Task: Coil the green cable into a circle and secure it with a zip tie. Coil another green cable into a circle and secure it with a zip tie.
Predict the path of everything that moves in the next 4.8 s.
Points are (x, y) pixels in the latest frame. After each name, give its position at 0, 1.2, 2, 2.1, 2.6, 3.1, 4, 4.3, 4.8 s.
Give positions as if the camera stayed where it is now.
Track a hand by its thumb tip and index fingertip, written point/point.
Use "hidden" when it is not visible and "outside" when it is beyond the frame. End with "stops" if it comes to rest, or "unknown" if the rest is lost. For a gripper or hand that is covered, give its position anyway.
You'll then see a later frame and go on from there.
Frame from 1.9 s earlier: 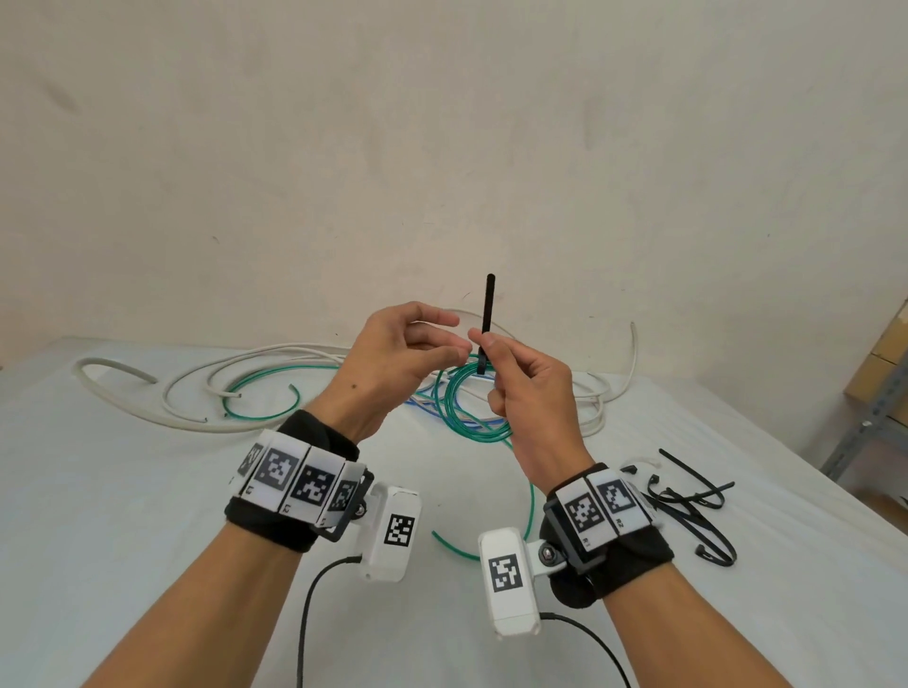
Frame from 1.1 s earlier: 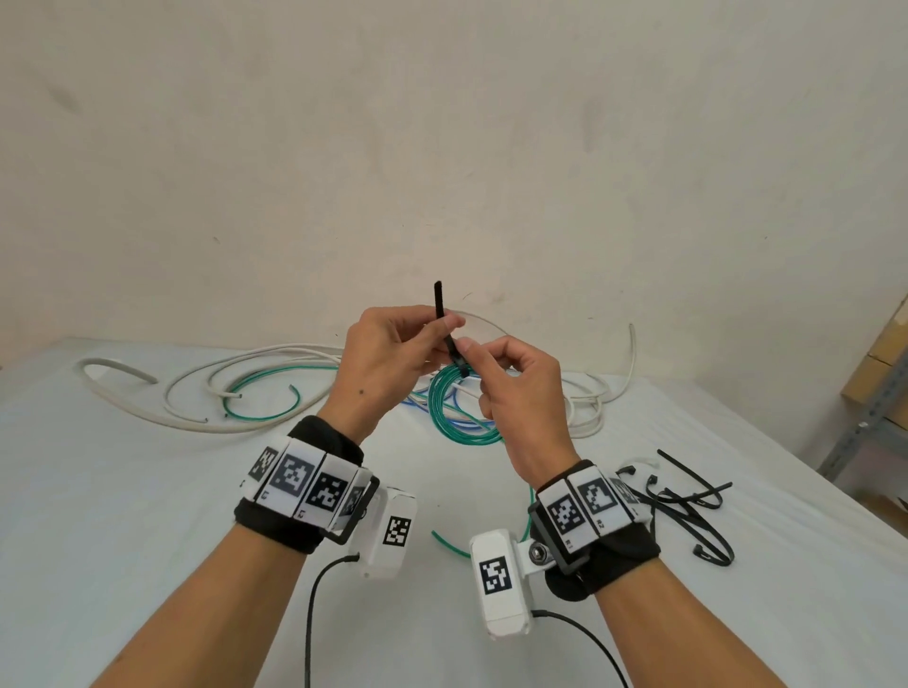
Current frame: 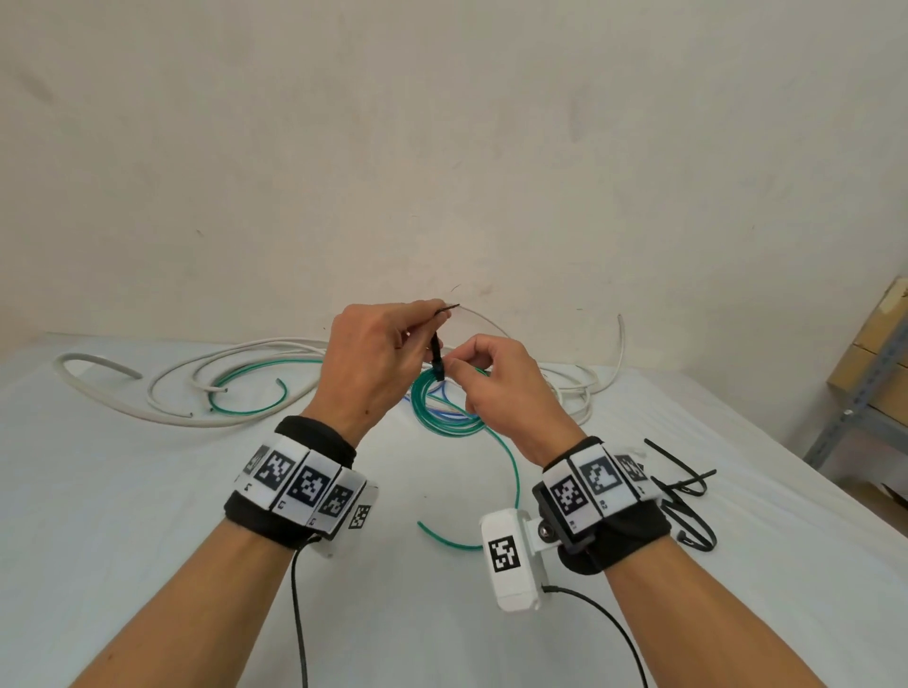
green cable coil with black zip tie: (447, 401) (267, 476) (149, 541) stops
green cable: (291, 362) (291, 362) (446, 531) (447, 492) (480, 310) (460, 358) (425, 384) (435, 343) (452, 361)
left hand: (441, 314)/(447, 310) (264, 434)/(282, 429) (334, 407)/(342, 413) (362, 419)/(378, 415) (440, 324)/(428, 354) (415, 346)/(390, 391) (444, 337)/(436, 354) (433, 291)/(427, 311) (460, 319)/(441, 327)
right hand: (446, 358)/(443, 367) (434, 410)/(429, 421) (413, 479)/(412, 478) (408, 422)/(411, 419) (515, 325)/(520, 341) (496, 330)/(494, 341) (464, 350)/(493, 354) (476, 342)/(487, 345) (469, 304)/(456, 362)

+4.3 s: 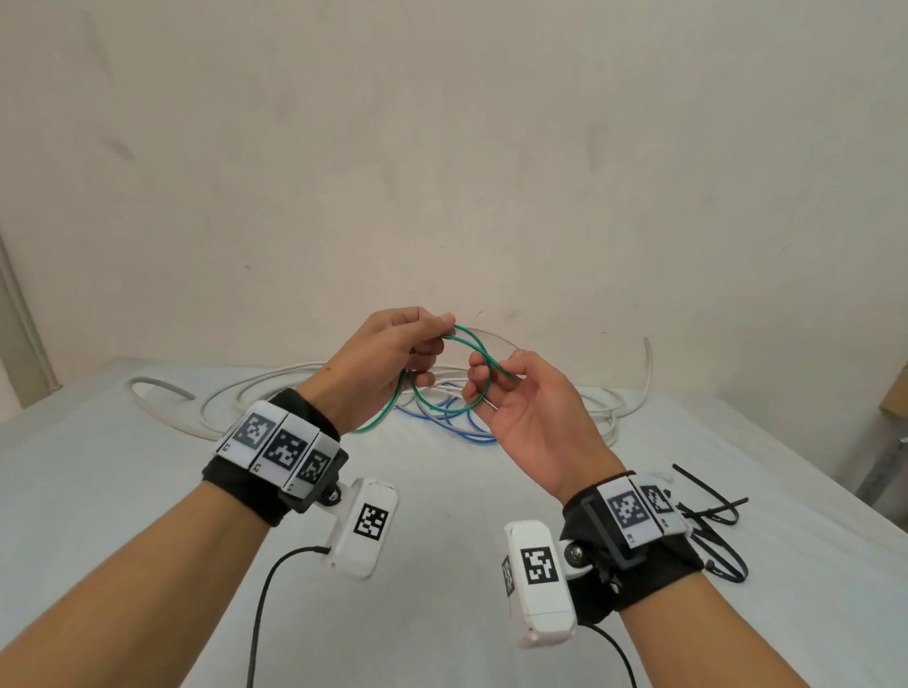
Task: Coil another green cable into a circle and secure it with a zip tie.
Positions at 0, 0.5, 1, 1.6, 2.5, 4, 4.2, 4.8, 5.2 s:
green cable: (451, 372) (461, 386) (474, 376) (494, 371) (490, 369) (494, 371) (501, 384) (482, 402) (471, 424)
left hand: (454, 321)/(449, 340) (480, 346)/(461, 354) (481, 335)/(484, 350) (483, 361)/(464, 382) (462, 335)/(459, 347) (479, 368)/(491, 384) (498, 404)/(510, 420) (480, 406)/(481, 423) (446, 377)/(434, 380)
right hand: (495, 368)/(504, 372) (488, 333)/(476, 386) (512, 318)/(528, 369) (534, 330)/(530, 376) (528, 335)/(516, 381) (536, 323)/(517, 369) (537, 327)/(515, 371) (481, 332)/(474, 388) (465, 364)/(456, 404)

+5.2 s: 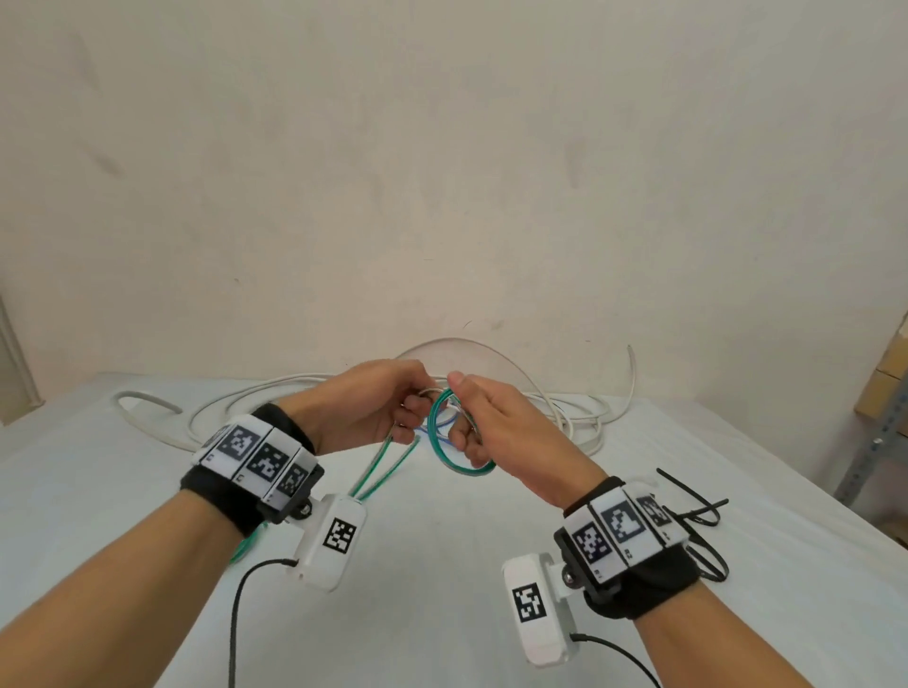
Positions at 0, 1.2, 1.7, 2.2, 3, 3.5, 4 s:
green cable: (458, 431) (464, 420) (503, 391) (490, 381) (479, 379) (463, 396) (478, 405)
left hand: (434, 386)/(422, 389) (461, 364)/(476, 398) (469, 405)/(478, 419) (481, 386)/(473, 383) (477, 386)/(487, 410) (460, 411)/(466, 402) (456, 378)/(451, 405)
right hand: (452, 373)/(444, 412) (476, 364)/(454, 407) (539, 339)/(538, 382) (524, 330)/(504, 376) (509, 329)/(487, 375) (487, 341)/(493, 382) (471, 355)/(487, 342)

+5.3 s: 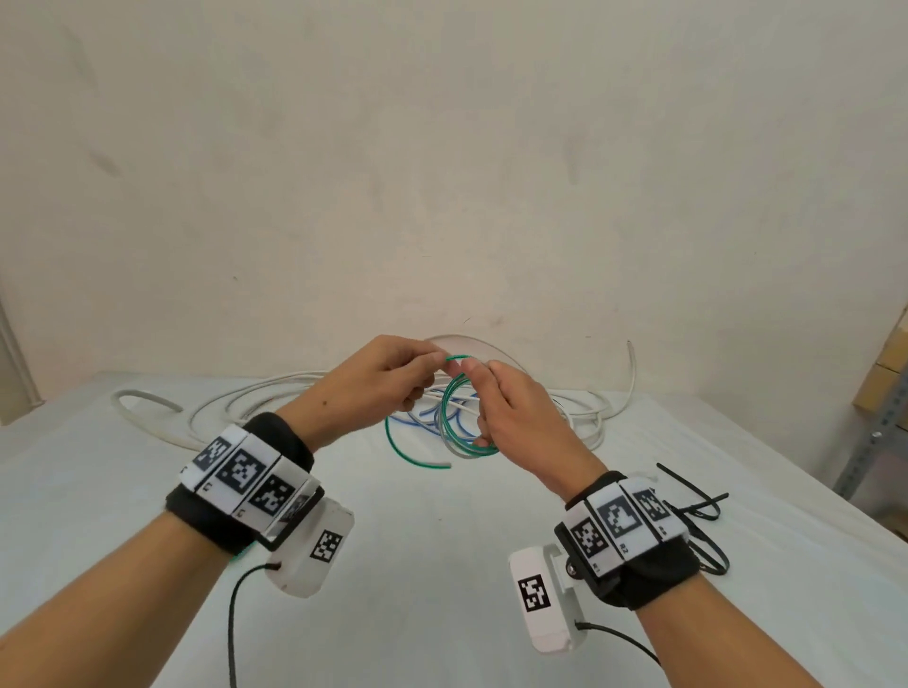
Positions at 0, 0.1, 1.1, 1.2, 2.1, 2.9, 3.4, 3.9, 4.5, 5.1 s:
green cable: (464, 411) (464, 410) (467, 389) (459, 389) (448, 405) (459, 403) (451, 418) (447, 412) (452, 431) (470, 447)
left hand: (439, 353)/(455, 380) (448, 359)/(452, 385) (436, 341)/(436, 367) (426, 333)/(429, 366) (427, 349)/(416, 368) (449, 351)/(439, 368) (444, 362)/(444, 376) (434, 362)/(410, 371) (440, 381)/(416, 388) (458, 402)/(437, 402)
right hand: (466, 358)/(461, 395) (472, 354)/(480, 395) (486, 346)/(468, 391) (474, 350)/(461, 397) (452, 379)/(431, 370) (475, 322)/(481, 375) (464, 358)/(462, 389) (469, 362)/(455, 404) (482, 373)/(460, 417) (554, 503)/(559, 495)

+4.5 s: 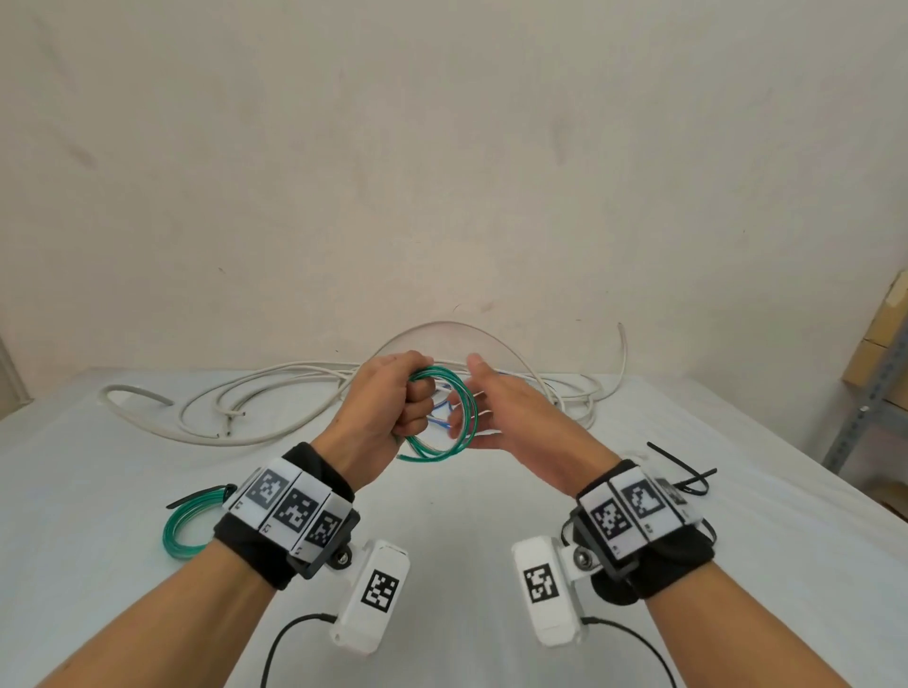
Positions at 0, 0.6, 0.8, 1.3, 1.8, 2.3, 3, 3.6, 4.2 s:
green cable: (440, 414) (459, 430) (454, 429) (435, 420) (441, 413) (439, 419) (446, 432) (441, 436) (428, 437)
black zip tie: hidden (535, 475) (526, 414) (491, 371) (474, 365) (467, 381) (469, 382) (471, 390) (464, 402)
left hand: (427, 365)/(402, 372) (446, 386)/(424, 387) (440, 384)/(420, 385) (413, 371)/(408, 386) (416, 362)/(403, 378) (425, 374)/(421, 383) (451, 365)/(470, 376) (453, 377)/(464, 389) (451, 384)/(449, 398)
right hand: (468, 356)/(448, 401) (545, 484)/(551, 476) (530, 422)/(534, 431) (506, 343)/(506, 355) (450, 381)/(472, 391) (442, 403)/(477, 413) (481, 367)/(475, 380) (488, 354)/(477, 352) (472, 370)/(464, 368)

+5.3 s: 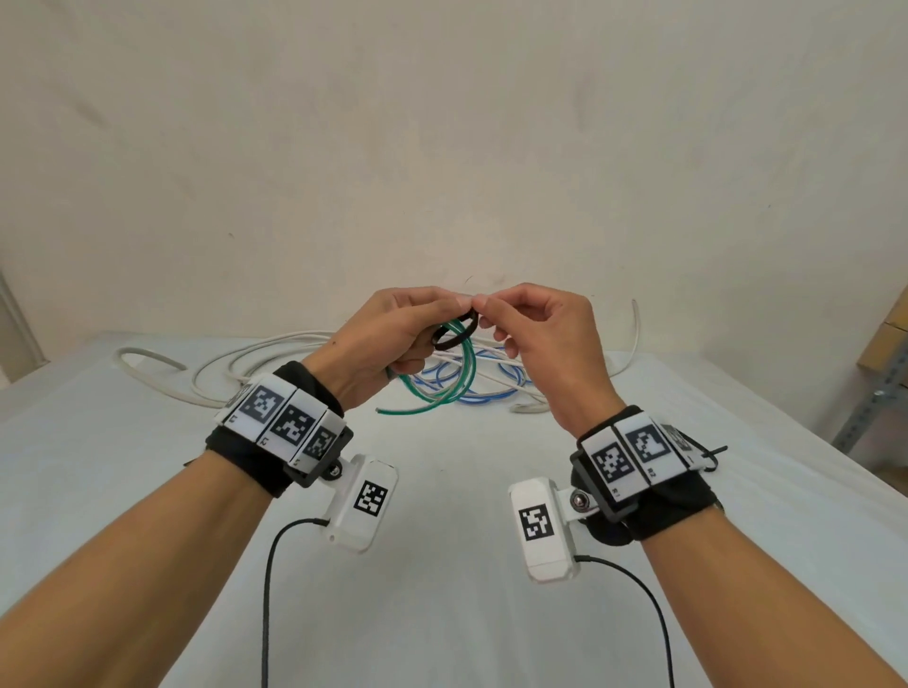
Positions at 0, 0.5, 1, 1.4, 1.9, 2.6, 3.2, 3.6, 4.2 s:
green cable: (441, 369) (447, 382) (454, 396) (440, 392) (438, 406) (454, 395) (451, 396) (451, 404) (433, 388)
black zip tie: (455, 331) (455, 349) (469, 320) (482, 321) (470, 335) (479, 326) (464, 324) (439, 319) (396, 310)
left hand: (466, 303)/(481, 315) (478, 321)/(471, 327) (463, 348)/(454, 346) (450, 341)/(453, 334) (465, 360)/(468, 355) (472, 366)/(476, 356) (436, 350)/(465, 352) (458, 356)/(471, 361) (421, 337)/(440, 344)
right hand: (483, 299)/(482, 307) (475, 308)/(482, 319) (491, 290)/(485, 307) (482, 320)/(485, 330) (469, 331)/(469, 342) (478, 326)/(482, 339) (468, 362)/(458, 382) (458, 357)/(441, 370) (432, 370)/(433, 375)

